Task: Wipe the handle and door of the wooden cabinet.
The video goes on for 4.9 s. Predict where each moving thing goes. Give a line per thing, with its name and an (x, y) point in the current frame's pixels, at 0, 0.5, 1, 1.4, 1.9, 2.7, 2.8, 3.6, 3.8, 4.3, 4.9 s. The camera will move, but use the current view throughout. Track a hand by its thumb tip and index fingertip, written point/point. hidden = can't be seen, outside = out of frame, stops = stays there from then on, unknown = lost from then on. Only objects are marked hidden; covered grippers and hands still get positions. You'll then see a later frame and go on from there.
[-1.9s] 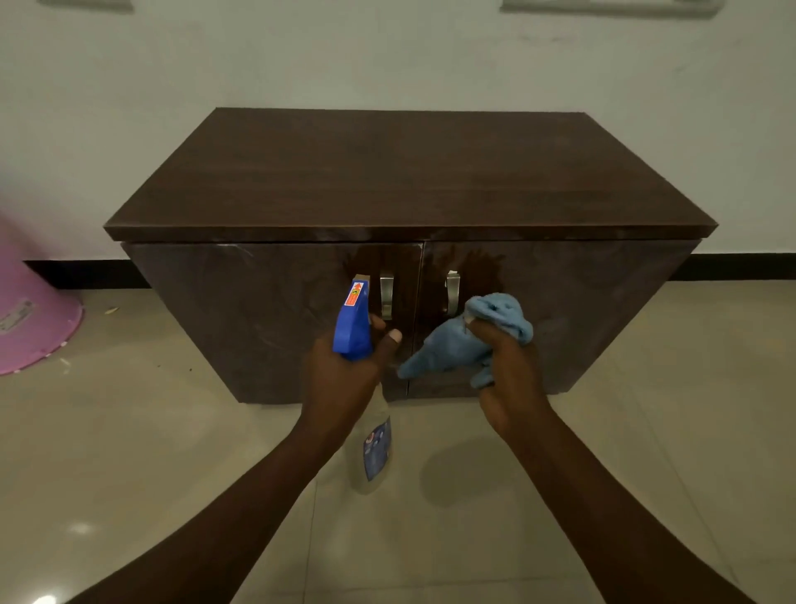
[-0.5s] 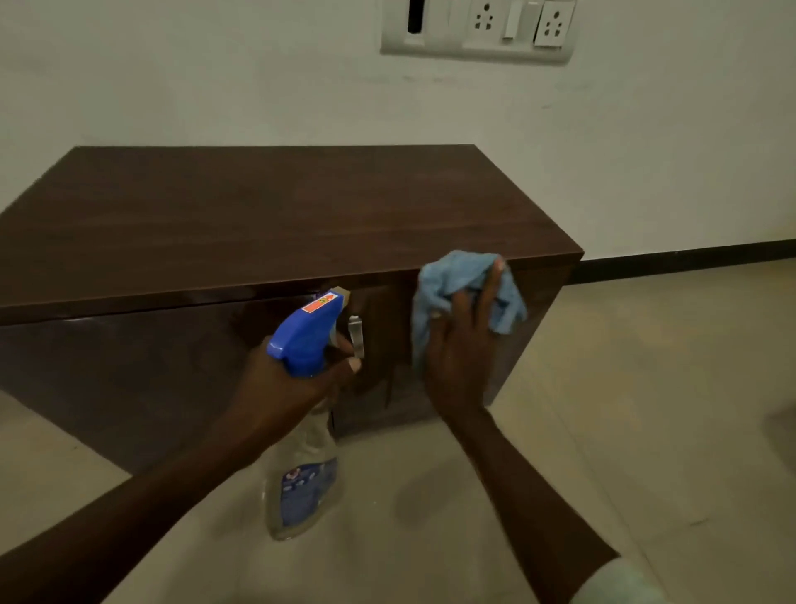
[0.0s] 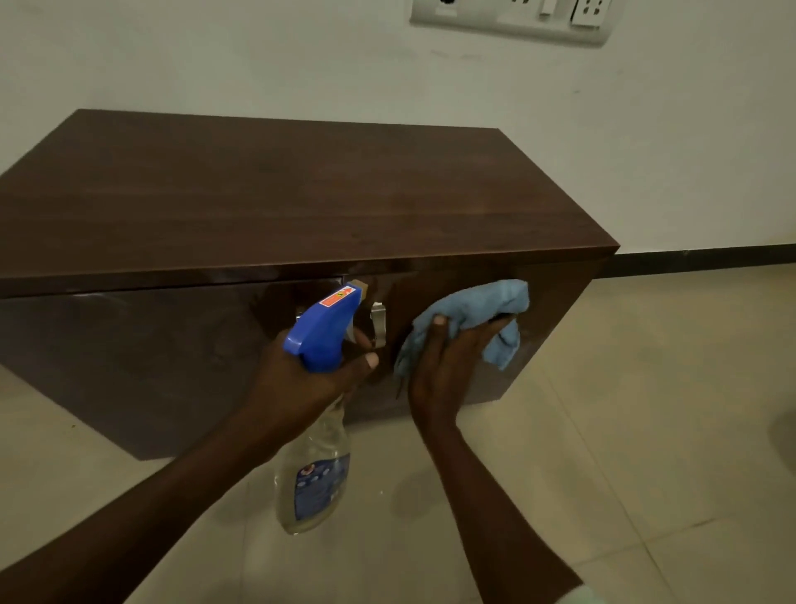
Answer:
clear spray bottle with blue trigger head: (320, 342) (311, 355) (296, 365) (274, 366) (243, 364) (128, 402) (114, 404) (13, 434) outside outside (20, 463)
light blue rag: (468, 318) (387, 385) (385, 362) (503, 341) (353, 281) (266, 281) (218, 268) (128, 275) (1, 286) outside (75, 357)
left hand: (379, 355)/(367, 342) (366, 370)/(358, 353) (348, 379)/(343, 373) (327, 378)/(323, 363) (310, 358)/(295, 343) (203, 383)/(177, 388) (186, 382)/(154, 388) (86, 402)/(53, 413) (43, 407)/(19, 418) (37, 440)/(2, 434) (78, 443)/(57, 449)
right hand: (458, 294)/(503, 302) (383, 377)/(357, 375) (356, 370)/(390, 360) (493, 336)/(491, 337) (354, 304)/(350, 282) (263, 304)/(243, 261) (231, 296)/(207, 242) (152, 318)/(84, 276) (19, 290)/outside (3, 364)/outside (116, 384)/(78, 366)

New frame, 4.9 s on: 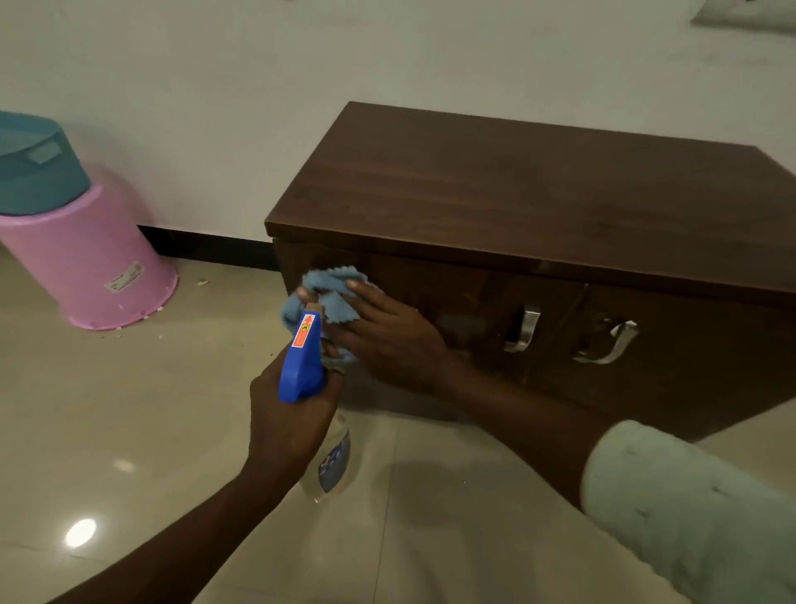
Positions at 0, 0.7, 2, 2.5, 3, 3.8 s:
clear spray bottle with blue trigger head: (301, 375) (298, 378) (293, 379) (297, 383) (330, 374) (424, 381)
light blue rag: (331, 303) (442, 303) (352, 367) (384, 418) (389, 404) (544, 419)
left hand: (333, 372)/(325, 373) (330, 378)/(316, 374) (325, 383)/(318, 380) (328, 389)/(321, 385) (360, 382)/(355, 373) (452, 398)/(451, 386)
right hand: (351, 332)/(331, 311) (423, 322)/(442, 276) (367, 388)/(351, 366) (404, 427)/(396, 414) (403, 423)/(388, 408) (553, 417)/(563, 411)

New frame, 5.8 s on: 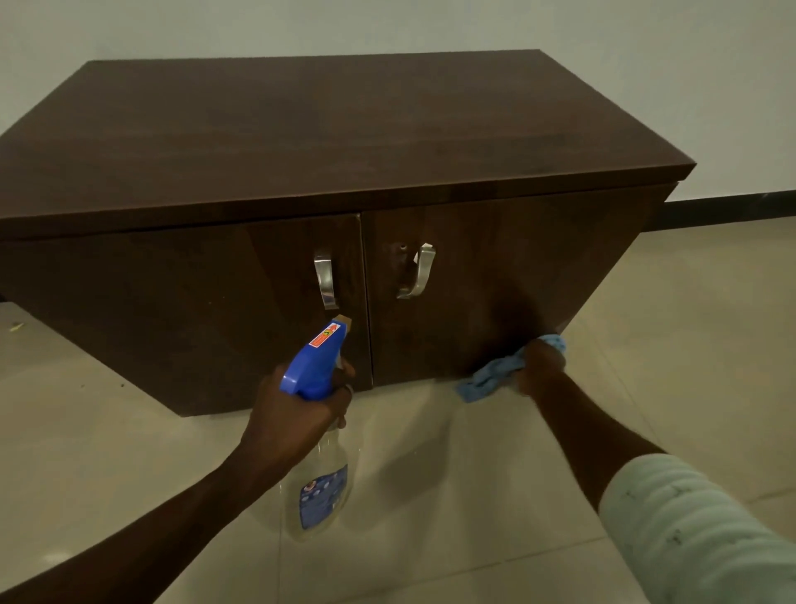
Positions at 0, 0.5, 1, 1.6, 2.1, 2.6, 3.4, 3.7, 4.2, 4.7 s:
clear spray bottle with blue trigger head: (311, 375) (342, 375) (346, 367) (304, 358) (310, 362) (325, 365) (308, 357) (264, 366) (251, 374) (124, 350)
light blue rag: (507, 367) (569, 305) (506, 273) (414, 269) (451, 282) (398, 263) (401, 277) (317, 292) (331, 288) (198, 202)
left hand: (346, 393)/(345, 375) (371, 392)/(374, 377) (386, 372)/(381, 362) (345, 362)/(338, 351) (348, 367)/(343, 358) (362, 376)/(352, 371) (349, 366)/(342, 356) (309, 367)/(296, 358) (294, 375)/(282, 368) (213, 337)/(181, 322)
right hand: (525, 343)/(528, 345) (585, 297)/(589, 291) (533, 246)/(529, 238) (398, 300)/(400, 281) (438, 259)/(455, 255) (393, 274)/(411, 236) (380, 288)/(391, 255) (302, 309)/(305, 268) (327, 289)/(340, 245) (146, 195)/(135, 164)

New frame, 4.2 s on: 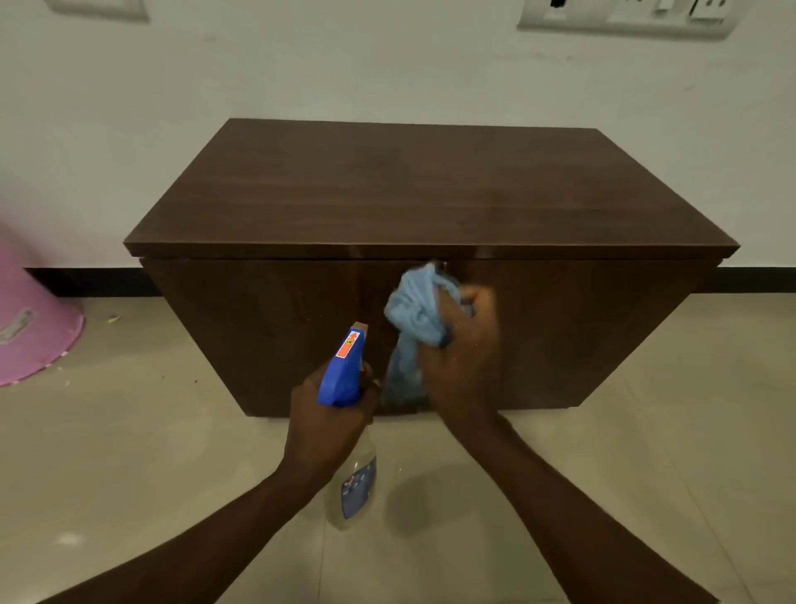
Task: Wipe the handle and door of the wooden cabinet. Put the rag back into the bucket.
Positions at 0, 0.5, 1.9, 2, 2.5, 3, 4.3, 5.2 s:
clear spray bottle with blue trigger head: (342, 382) (270, 350) (194, 370) (209, 381) (316, 354) (228, 368) outside outside
light blue rag: (418, 319) (321, 241) (260, 249) (301, 279) (406, 319) (312, 289) outside outside
left hand: (374, 388)/(369, 380) (330, 348)/(312, 334) (265, 356)/(251, 353) (274, 373)/(264, 359) (354, 350)/(347, 339) (278, 359)/(259, 351) outside outside
right hand: (415, 320)/(429, 285) (289, 233)/(279, 208) (229, 285)/(231, 256) (299, 313)/(293, 285) (402, 348)/(399, 308) (311, 307)/(297, 292) outside outside

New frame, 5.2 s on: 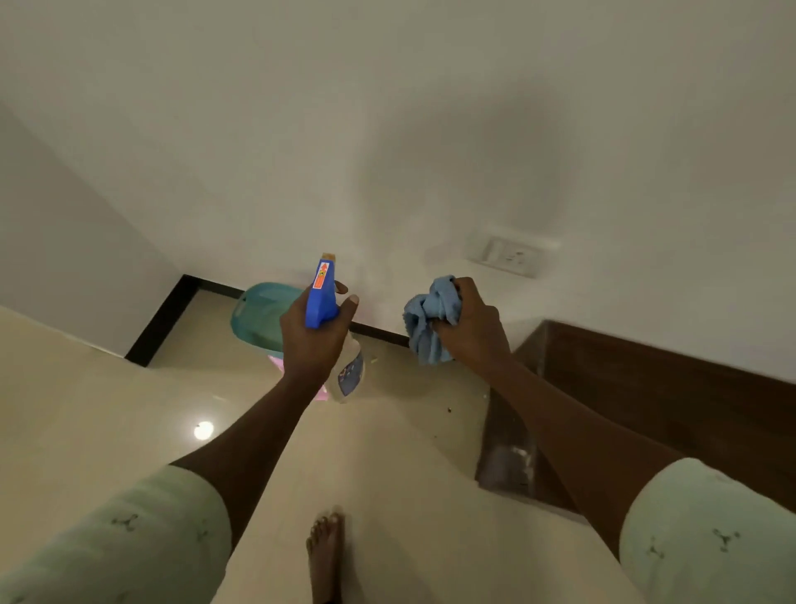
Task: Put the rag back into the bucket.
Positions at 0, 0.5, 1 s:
clear spray bottle with blue trigger head: (322, 308) (211, 248) (242, 266)
light blue rag: (430, 320) (282, 277) (284, 305)
left hand: (355, 297)/(343, 293) (234, 238)/(227, 234) (262, 258)/(255, 253)
right hand: (435, 318)/(444, 291) (283, 281)/(298, 264) (279, 312)/(292, 293)

